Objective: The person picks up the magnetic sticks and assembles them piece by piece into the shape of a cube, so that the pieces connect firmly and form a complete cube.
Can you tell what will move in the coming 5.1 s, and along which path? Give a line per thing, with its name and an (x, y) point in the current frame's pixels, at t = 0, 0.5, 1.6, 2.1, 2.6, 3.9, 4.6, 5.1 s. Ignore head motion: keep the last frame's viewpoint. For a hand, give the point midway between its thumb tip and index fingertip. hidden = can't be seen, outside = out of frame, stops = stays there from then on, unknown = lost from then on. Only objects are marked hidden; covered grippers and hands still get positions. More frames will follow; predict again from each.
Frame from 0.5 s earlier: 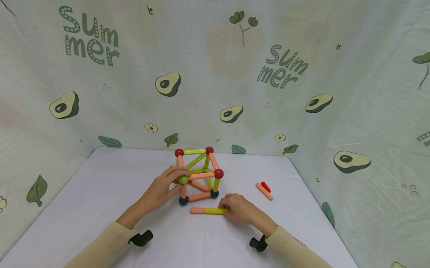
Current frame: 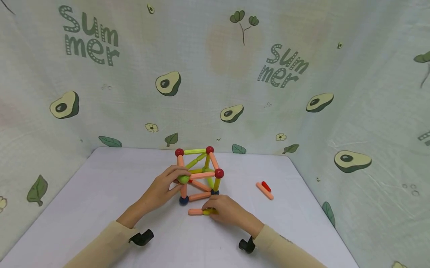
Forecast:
long yellow magnetic stick: (210, 212) (215, 210) (220, 198) (213, 198) (200, 195) (195, 194) (197, 194) (200, 193)
short pink magnetic stick: (195, 212) (201, 209) (210, 216) stops
left hand: (186, 184) (187, 184) (187, 184) (187, 184) (187, 184) (184, 181) (199, 197) (202, 197)
right hand: (206, 217) (212, 214) (217, 204) (212, 202) (197, 200) (200, 195) (204, 195) (212, 216)

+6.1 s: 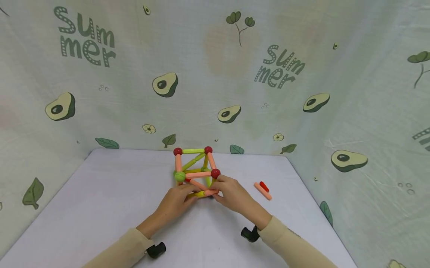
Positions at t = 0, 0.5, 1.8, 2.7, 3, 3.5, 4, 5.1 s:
magnetic stick-and-ball cube frame: (197, 174) (197, 174) (196, 174) (196, 174) (195, 174) (195, 175) (197, 179) (199, 183)
long yellow magnetic stick: (197, 194) (198, 194) (196, 187) (193, 189) (190, 190) (190, 190) (203, 194) (214, 197)
short pink magnetic stick: (211, 192) (210, 191) (205, 182) (205, 181) (204, 181) (205, 180) (213, 181) hidden
left hand: (200, 198) (205, 197) (203, 189) (199, 191) (179, 161) (178, 151) (177, 164) (180, 177)
right hand: (212, 197) (211, 196) (211, 178) (211, 178) (212, 177) (213, 176) (222, 171) (266, 196)

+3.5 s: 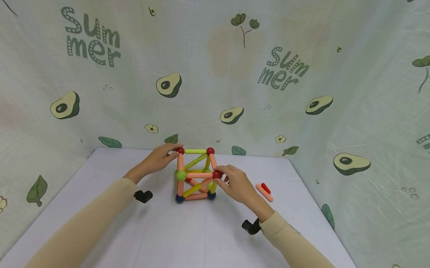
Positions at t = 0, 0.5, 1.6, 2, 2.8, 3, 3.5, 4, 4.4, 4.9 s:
magnetic stick-and-ball cube frame: (198, 175) (199, 179) (201, 183) stops
long yellow magnetic stick: (192, 190) (205, 195) (216, 198) stops
long pink magnetic stick: (264, 193) hidden (264, 192) (256, 184) (215, 164) (206, 168) (195, 172) (194, 171) stops
left hand: (180, 151) (179, 165) (183, 177) (183, 177) unknown
right hand: (215, 177) (224, 171) (268, 197) (262, 188) (221, 168) (211, 171) (200, 175) (199, 172) (208, 169) (262, 175)

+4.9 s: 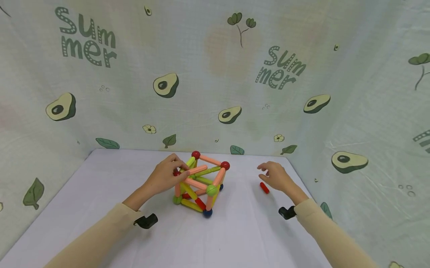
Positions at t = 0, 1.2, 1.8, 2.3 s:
short red magnetic stick: (264, 188) (228, 161) (214, 165) (213, 165)
right hand: (260, 175) (228, 166) (214, 168) (216, 168)

